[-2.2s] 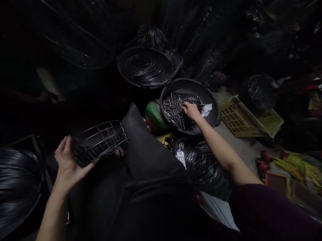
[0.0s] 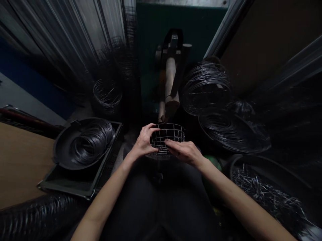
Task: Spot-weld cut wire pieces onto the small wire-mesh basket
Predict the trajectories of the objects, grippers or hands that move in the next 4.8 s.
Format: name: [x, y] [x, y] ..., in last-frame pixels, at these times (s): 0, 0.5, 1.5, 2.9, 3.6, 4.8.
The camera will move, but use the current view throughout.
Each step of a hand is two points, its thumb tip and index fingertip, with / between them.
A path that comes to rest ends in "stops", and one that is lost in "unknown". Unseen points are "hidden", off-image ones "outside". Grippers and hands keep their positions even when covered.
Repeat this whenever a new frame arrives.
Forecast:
small round wire-mesh basket: [168, 140] [167, 135] [164, 131] [164, 140] [165, 135] [161, 122]
left hand: [157, 146]/[159, 129] [158, 141]/[159, 123] [161, 133]/[156, 110] [158, 149]/[159, 133] [160, 141]/[160, 125] [155, 131]/[149, 106]
right hand: [170, 147]/[163, 142] [168, 140]/[162, 136] [171, 130]/[171, 127] [164, 148]/[162, 141] [168, 139]/[162, 133] [207, 131]/[205, 128]

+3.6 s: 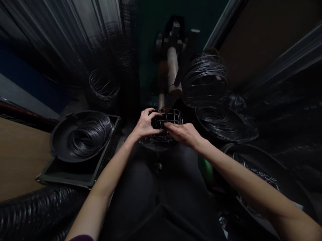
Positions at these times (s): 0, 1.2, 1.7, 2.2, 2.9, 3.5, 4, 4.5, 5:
small round wire-mesh basket: [166, 126] [162, 114] [155, 110] [157, 109] [165, 136] [168, 137] [167, 131] [166, 125] [163, 122]
left hand: [161, 131]/[161, 116] [156, 122]/[150, 98] [147, 129]/[138, 103] [147, 129]/[138, 104] [156, 145]/[149, 124] [162, 146]/[164, 131] [159, 139]/[160, 123] [160, 131]/[161, 116] [160, 125]/[159, 110]
right hand: [169, 130]/[163, 124] [205, 122]/[203, 119] [230, 158]/[231, 157] [230, 162]/[229, 158] [228, 158]/[230, 159] [171, 142]/[168, 140] [169, 137]/[163, 132] [169, 129]/[164, 124] [172, 121]/[172, 122]

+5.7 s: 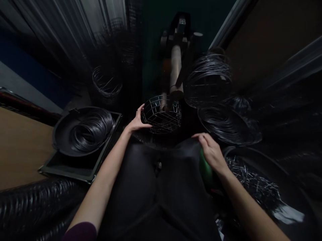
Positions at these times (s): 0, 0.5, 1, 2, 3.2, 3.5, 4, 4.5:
small round wire-mesh basket: [162, 114] [155, 123] [165, 127] [163, 124] [163, 116] [164, 117] [162, 117] [163, 115]
left hand: [152, 124]/[143, 101] [148, 131]/[143, 112] [159, 133]/[160, 120] [163, 127]/[160, 112] [162, 114]/[157, 97] [162, 114]/[157, 98] [162, 114]/[157, 97] [154, 120]/[147, 94]
right hand: [197, 135]/[189, 138] [174, 145]/[171, 140] [167, 135]/[163, 130] [170, 126]/[165, 123] [172, 110]/[171, 110] [172, 110]/[171, 110] [171, 109]/[170, 110] [203, 120]/[202, 118]

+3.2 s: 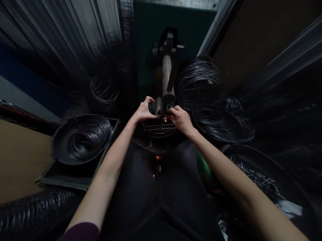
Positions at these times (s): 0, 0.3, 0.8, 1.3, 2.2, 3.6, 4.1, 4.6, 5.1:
small round wire-mesh basket: [159, 120] [161, 121] [159, 122] [160, 119] [158, 115] [160, 130] [162, 133] [162, 129] [162, 128]
left hand: [159, 118]/[154, 103] [159, 118]/[153, 104] [159, 118]/[153, 103] [151, 125]/[144, 100] [148, 127]/[143, 107] [150, 137]/[142, 116] [157, 141]/[155, 128] [159, 135]/[158, 122] [159, 131]/[156, 118]
right hand: [168, 114]/[167, 114] [167, 114]/[167, 114] [167, 114]/[166, 114] [196, 122]/[196, 120] [248, 163]/[246, 162] [204, 144]/[201, 140] [162, 143]/[160, 138] [168, 134]/[163, 132] [168, 130]/[163, 128]

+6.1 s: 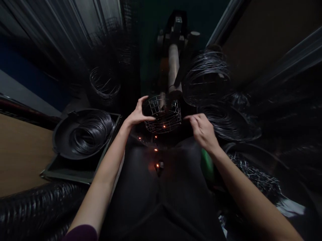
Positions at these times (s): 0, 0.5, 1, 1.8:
small round wire-mesh basket: [163, 114] [159, 125] [165, 128] [164, 125]
left hand: [156, 120]/[149, 98] [150, 132]/[148, 119] [160, 135]/[160, 122] [162, 128]/[160, 114]
right hand: [191, 117]/[184, 120] [181, 151]/[177, 142] [168, 136]/[163, 127] [170, 127]/[165, 123]

